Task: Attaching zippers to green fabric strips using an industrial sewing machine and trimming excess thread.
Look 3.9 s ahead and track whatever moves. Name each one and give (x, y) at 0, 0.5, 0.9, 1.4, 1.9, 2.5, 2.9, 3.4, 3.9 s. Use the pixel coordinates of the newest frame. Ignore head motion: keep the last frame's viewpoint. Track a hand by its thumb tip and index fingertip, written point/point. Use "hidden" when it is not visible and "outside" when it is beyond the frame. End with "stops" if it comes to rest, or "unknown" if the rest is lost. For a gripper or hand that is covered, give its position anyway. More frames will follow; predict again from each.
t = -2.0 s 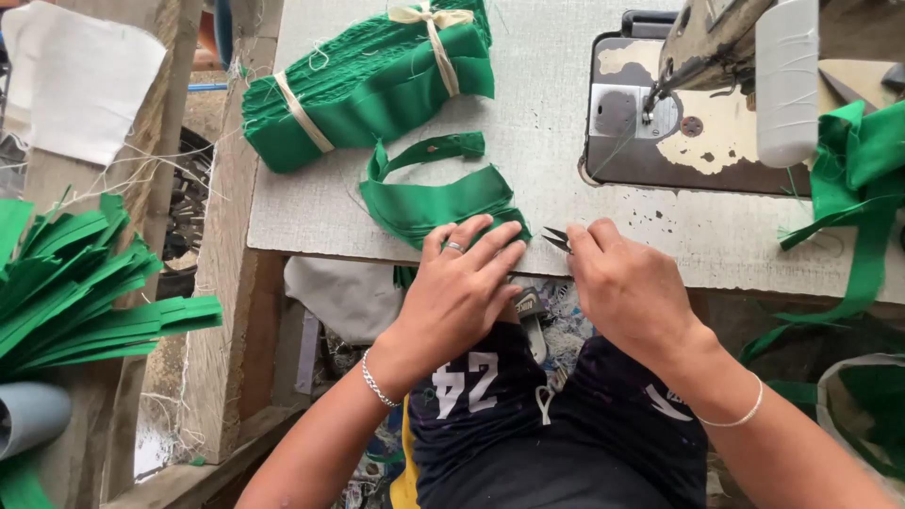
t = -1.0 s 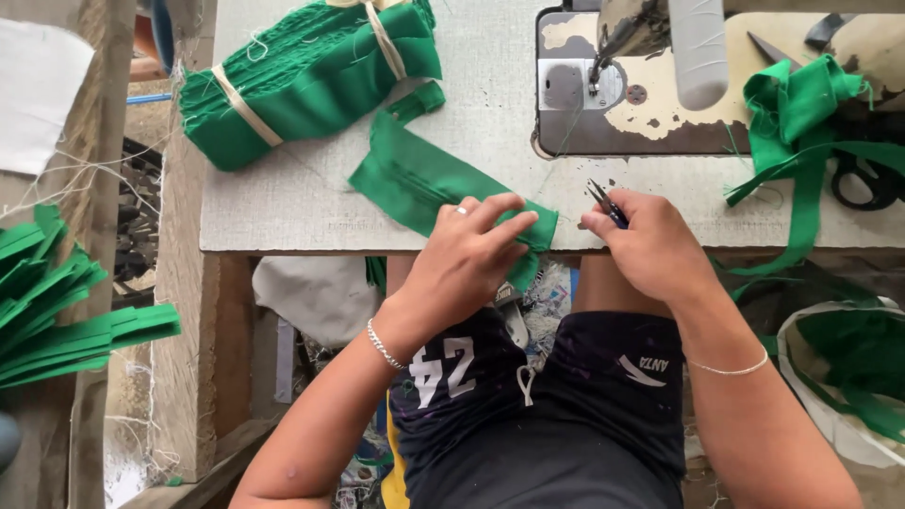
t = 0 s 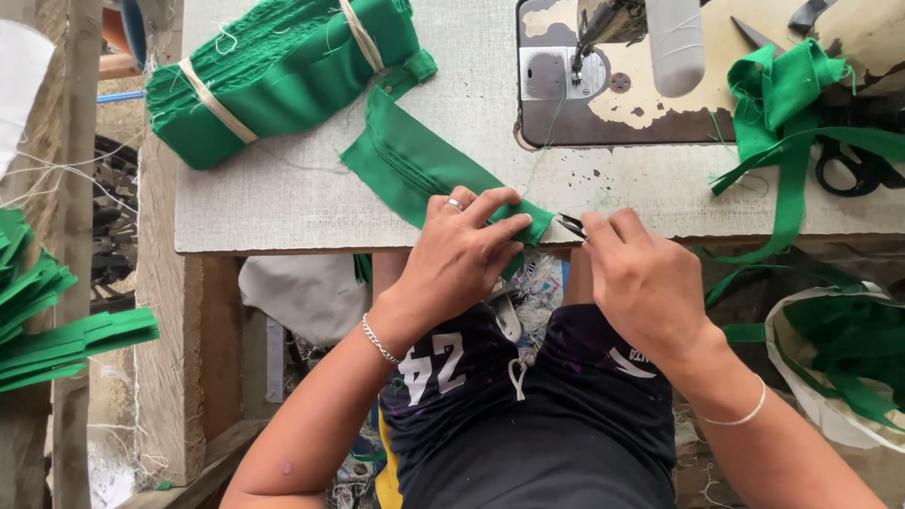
green fabric panel with zipper: (431, 173) (432, 177) (444, 195) (445, 196) (481, 215) (492, 225) (509, 250) (508, 242) (510, 252)
small dark thread snips: (577, 228) (662, 222) (591, 246) (611, 279) (544, 292) (575, 277) (620, 288) (588, 280) (582, 291)
left hand: (518, 246)/(528, 221) (493, 240)/(523, 211) (500, 257)/(527, 231) (514, 252)/(538, 235) (527, 247)/(534, 252) (549, 264)/(560, 253) (556, 287)/(566, 282) (554, 272)/(564, 261) (560, 294)/(565, 304)
right hand: (593, 242)/(588, 221) (639, 226)/(656, 205) (547, 249)/(546, 253) (580, 274)/(574, 273) (530, 309)/(521, 293) (564, 272)/(546, 289) (572, 264)/(567, 260) (582, 286)/(593, 266) (581, 297)/(584, 285)

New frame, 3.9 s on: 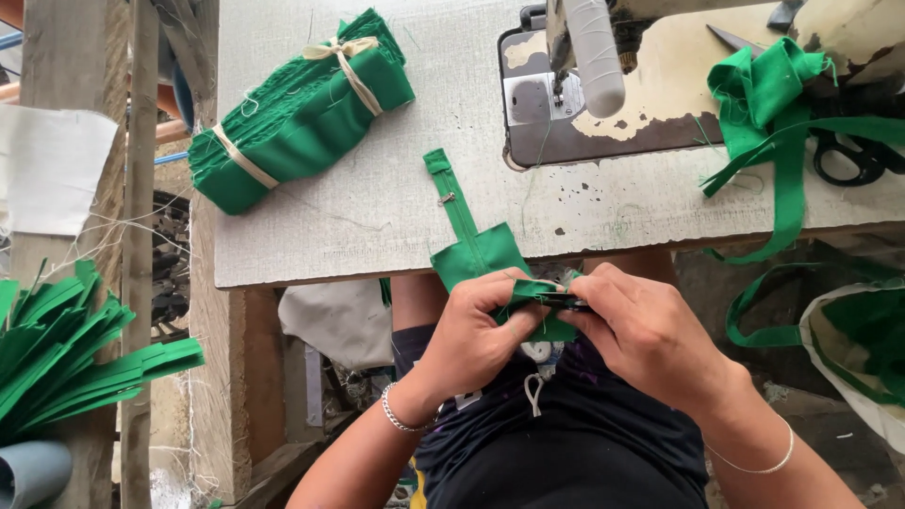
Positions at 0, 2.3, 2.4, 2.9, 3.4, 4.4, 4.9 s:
small dark thread snips: (568, 301) hidden (632, 200) outside outside outside outside
narrow green zipper strip: hidden hidden hidden hidden hidden (531, 336) (595, 339)
left hand: (545, 304)/(549, 313) (368, 410)/(371, 412) (380, 419)/(376, 411) (398, 356)/(385, 332) (478, 277)/(483, 258) (495, 275)/(510, 281) (463, 342)/(462, 345)
right hand: (569, 306)/(569, 295) (657, 170)/(677, 192) (626, 213)/(632, 182) outside outside (589, 373)/(582, 374) (608, 429)/(516, 355)

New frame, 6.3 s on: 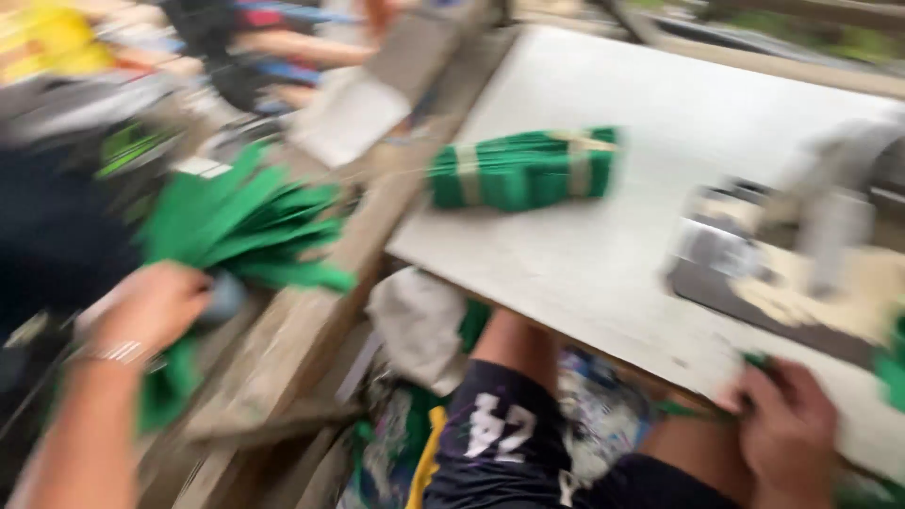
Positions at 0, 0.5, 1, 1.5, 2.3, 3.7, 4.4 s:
narrow green zipper strip: (724, 396) (596, 349) (602, 346) (571, 386) (549, 387) (534, 385) (544, 389)
right hand: (727, 376)/(726, 375) (598, 335)/(599, 338) (599, 334)/(592, 330) (569, 387)/(561, 385) (558, 388)/(550, 390) (536, 398)/(539, 366) (536, 394)/(536, 393)

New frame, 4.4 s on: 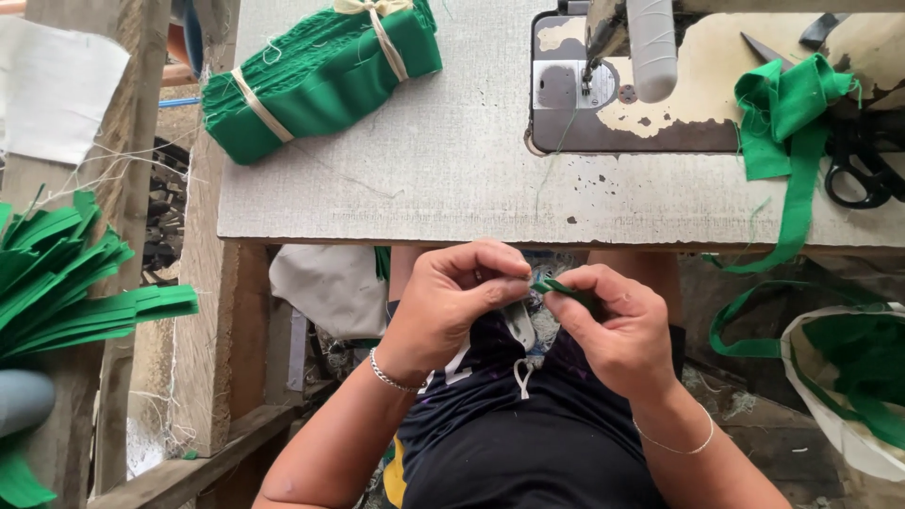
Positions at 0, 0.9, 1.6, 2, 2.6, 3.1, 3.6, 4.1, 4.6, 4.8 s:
narrow green zipper strip: (560, 288) (569, 303) (567, 298) (563, 292) (548, 288) (548, 291) (544, 294) (541, 289) (541, 286) (528, 287)
left hand: (529, 286)/(526, 269) (540, 307)/(540, 289) (537, 299)/(543, 286) (540, 292)/(545, 272) (529, 287)/(534, 276) (532, 290)/(537, 281) (530, 290)/(538, 285) (519, 284)/(524, 280) (518, 284)/(521, 278) (512, 278)/(516, 273)
right hand: (550, 294)/(551, 293) (551, 298)/(548, 304) (549, 297)/(550, 305) (548, 289)/(547, 296) (549, 289)/(545, 283) (545, 291)/(546, 299) (539, 292)/(542, 304) (531, 296)/(536, 298) (529, 296)/(531, 294) (534, 287)/(531, 286)

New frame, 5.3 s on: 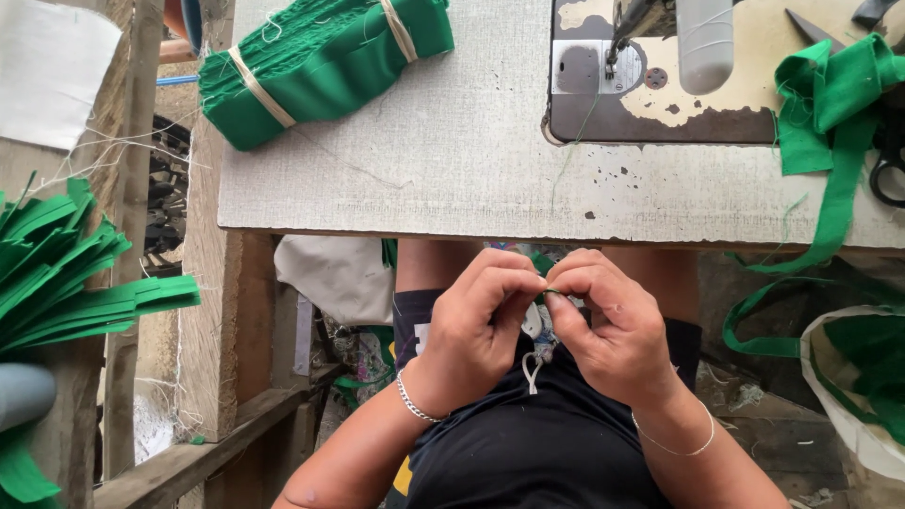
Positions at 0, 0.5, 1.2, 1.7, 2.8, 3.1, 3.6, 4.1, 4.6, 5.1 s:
small metal zipper slider: hidden hidden hidden hidden hidden hidden (523, 274) (532, 279) (537, 276) (542, 273)
left hand: (535, 283)/(545, 281) (535, 289)/(545, 290) (518, 276)/(528, 278) (527, 275)/(534, 277) (519, 272)/(525, 272) (521, 273)/(527, 272) (522, 281)/(520, 250) (529, 282)/(505, 287) (530, 283)/(485, 278) (532, 273)/(482, 276)
right hand: (550, 290)/(550, 297) (548, 291)/(547, 302) (540, 286)/(532, 292) (546, 286)/(541, 295) (539, 277)/(532, 284) (534, 279)/(532, 284) (540, 271)/(536, 281) (540, 285)/(538, 290) (527, 285)/(525, 294) (549, 286)/(545, 282)

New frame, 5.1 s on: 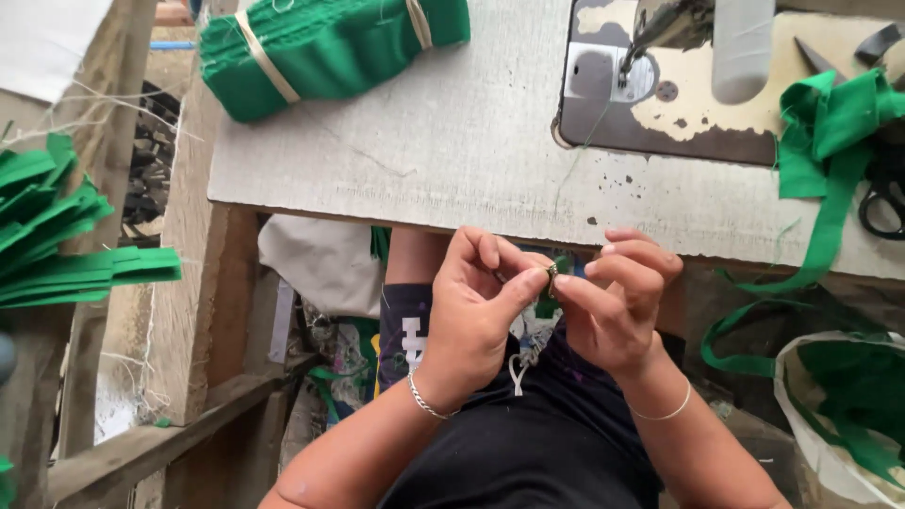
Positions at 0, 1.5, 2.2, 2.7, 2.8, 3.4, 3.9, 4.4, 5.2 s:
narrow green zipper strip: (557, 271) (535, 276) (559, 276) (563, 266) (564, 268) (561, 261) (570, 262) (581, 271) (560, 240)
left hand: (540, 268)/(489, 268) (542, 294)/(533, 248) (554, 271)/(554, 278) (559, 266)/(552, 268) (564, 266)/(557, 270) (560, 260)/(557, 253) (569, 267)/(569, 264) (582, 280)/(570, 275) (571, 250)/(557, 220)
right hand: (556, 284)/(552, 279) (547, 285)/(527, 305) (563, 282)/(546, 308) (565, 280)/(547, 301) (563, 282)/(543, 301) (568, 265)/(552, 299) (572, 265)/(549, 297) (562, 284)/(549, 312) (569, 247)/(548, 271)

